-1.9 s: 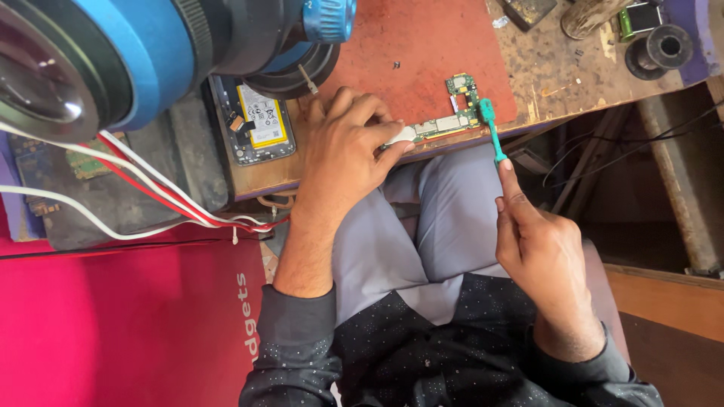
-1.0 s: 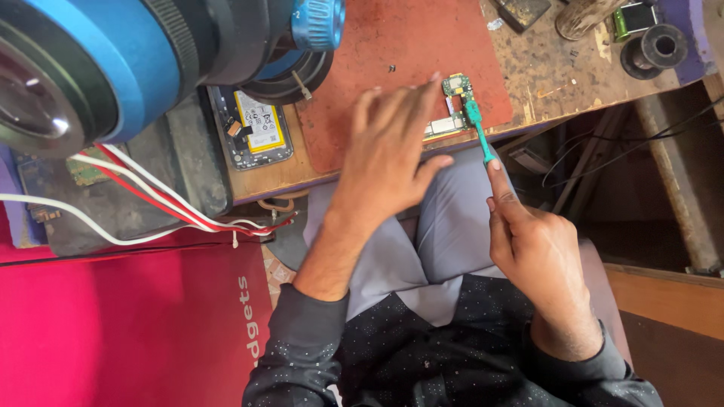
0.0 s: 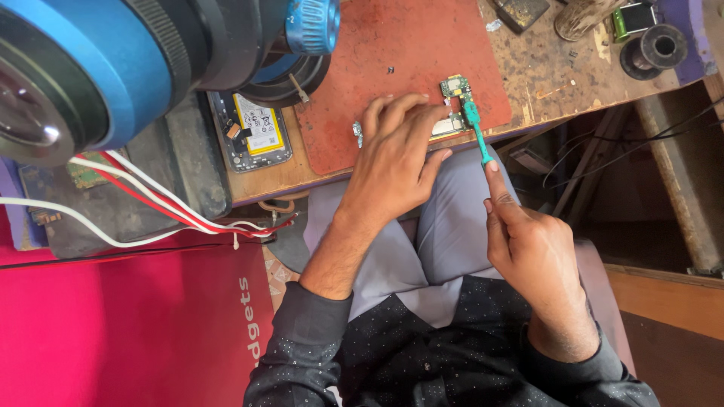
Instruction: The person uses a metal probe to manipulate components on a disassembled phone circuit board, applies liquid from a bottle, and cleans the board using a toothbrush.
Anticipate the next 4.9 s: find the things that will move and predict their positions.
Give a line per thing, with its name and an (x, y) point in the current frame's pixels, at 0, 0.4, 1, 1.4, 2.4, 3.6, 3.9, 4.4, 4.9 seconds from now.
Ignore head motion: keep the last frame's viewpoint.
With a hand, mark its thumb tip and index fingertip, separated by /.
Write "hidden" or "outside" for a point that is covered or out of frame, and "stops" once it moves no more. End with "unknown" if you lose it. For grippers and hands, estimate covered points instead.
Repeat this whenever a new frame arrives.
green toothbrush: (482, 144) (481, 143) (481, 143) (481, 143) (481, 142) (458, 120) (463, 138) (465, 138) (477, 158)
left hand: (449, 153)/(444, 105) (454, 169)/(447, 108) (451, 168)/(448, 104) (449, 164)/(448, 117) (398, 123)/(375, 66) (428, 143)/(424, 131) (428, 143)/(424, 129) (429, 142)/(423, 131) (425, 144)/(411, 119)
right hand: (488, 207)/(489, 165) (488, 206)/(489, 164) (488, 208)/(487, 163) (487, 208)/(489, 164) (489, 207)/(492, 163) (467, 181)/(463, 132) (476, 205)/(474, 158) (473, 203)/(473, 157) (488, 222)/(489, 179)

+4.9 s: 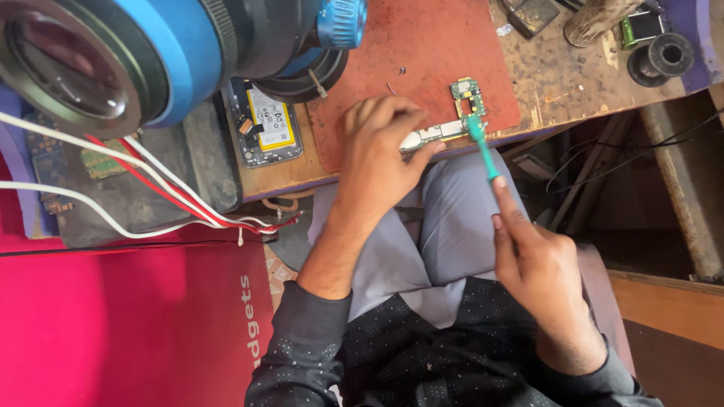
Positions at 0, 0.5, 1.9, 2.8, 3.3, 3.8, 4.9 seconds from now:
green toothbrush: (488, 159) (513, 152) (529, 135) (480, 154) (476, 144) (481, 151) (460, 168)
L-shaped phone circuit board: (448, 129) (448, 129) (448, 129) (438, 131) (436, 128) stops
left hand: (437, 144)/(424, 119) (375, 125)/(385, 91) (418, 137)/(407, 114) (413, 156)/(405, 139) stops
right hand: (497, 223)/(500, 180) (516, 212)/(523, 169) (528, 195)/(537, 154) (489, 210)/(494, 170) (484, 202)/(488, 161) (485, 211)/(493, 170) (469, 226)/(471, 182)

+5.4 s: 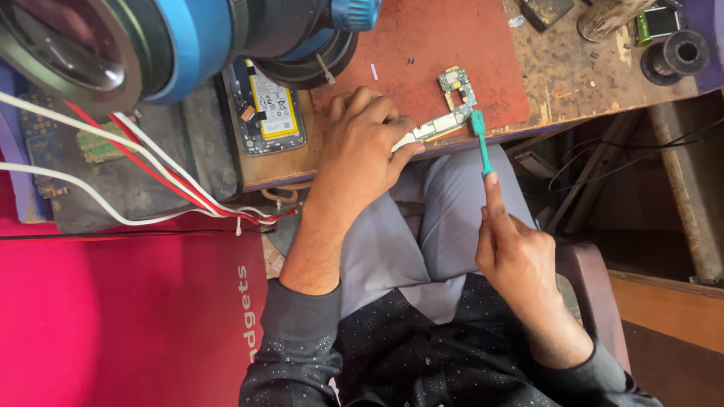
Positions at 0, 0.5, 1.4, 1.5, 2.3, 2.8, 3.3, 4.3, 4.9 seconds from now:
green toothbrush: (484, 155) (477, 157) (479, 154) (479, 147) (477, 133) (473, 138) (462, 146) (384, 157) (403, 182)
left hand: (418, 147)/(409, 131) (419, 149)/(408, 135) (420, 148)/(409, 134) (420, 150)/(409, 134) (422, 149)/(411, 131) (410, 163)/(399, 130) (392, 174)/(385, 134) (386, 174)/(384, 95) (386, 180)/(381, 98)
right hand: (487, 214)/(494, 172) (478, 217)/(485, 175) (479, 211)/(488, 168) (478, 207)/(487, 164) (475, 195)/(484, 151) (470, 206)/(477, 162) (463, 211)/(467, 171) (412, 218)/(400, 172) (438, 238)/(418, 193)

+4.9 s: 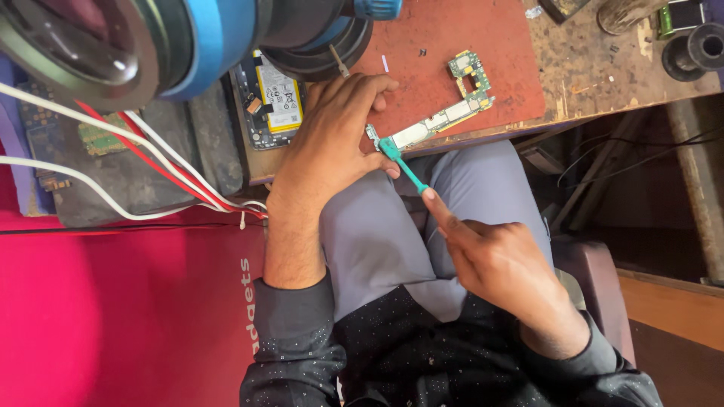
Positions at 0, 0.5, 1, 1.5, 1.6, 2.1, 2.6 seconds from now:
green toothbrush: (412, 176) (409, 168) (442, 182) (454, 152) (463, 140) (492, 123) (582, 33)
L-shaped phone circuit board: (452, 113) (452, 110) (452, 103) (452, 103) (456, 99) (453, 100) (452, 56)
left hand: (393, 174)/(393, 87) (394, 175)/(391, 86) (390, 177)/(386, 101) (389, 167)/(375, 130) (395, 165)/(381, 124) (396, 149)/(389, 135) (394, 91)/(387, 100)
right hand: (445, 235)/(427, 188) (449, 227)/(429, 179) (477, 238)/(461, 194) (478, 214)/(468, 172) (483, 205)/(478, 165) (503, 186)/(507, 147) (592, 107)/(594, 66)

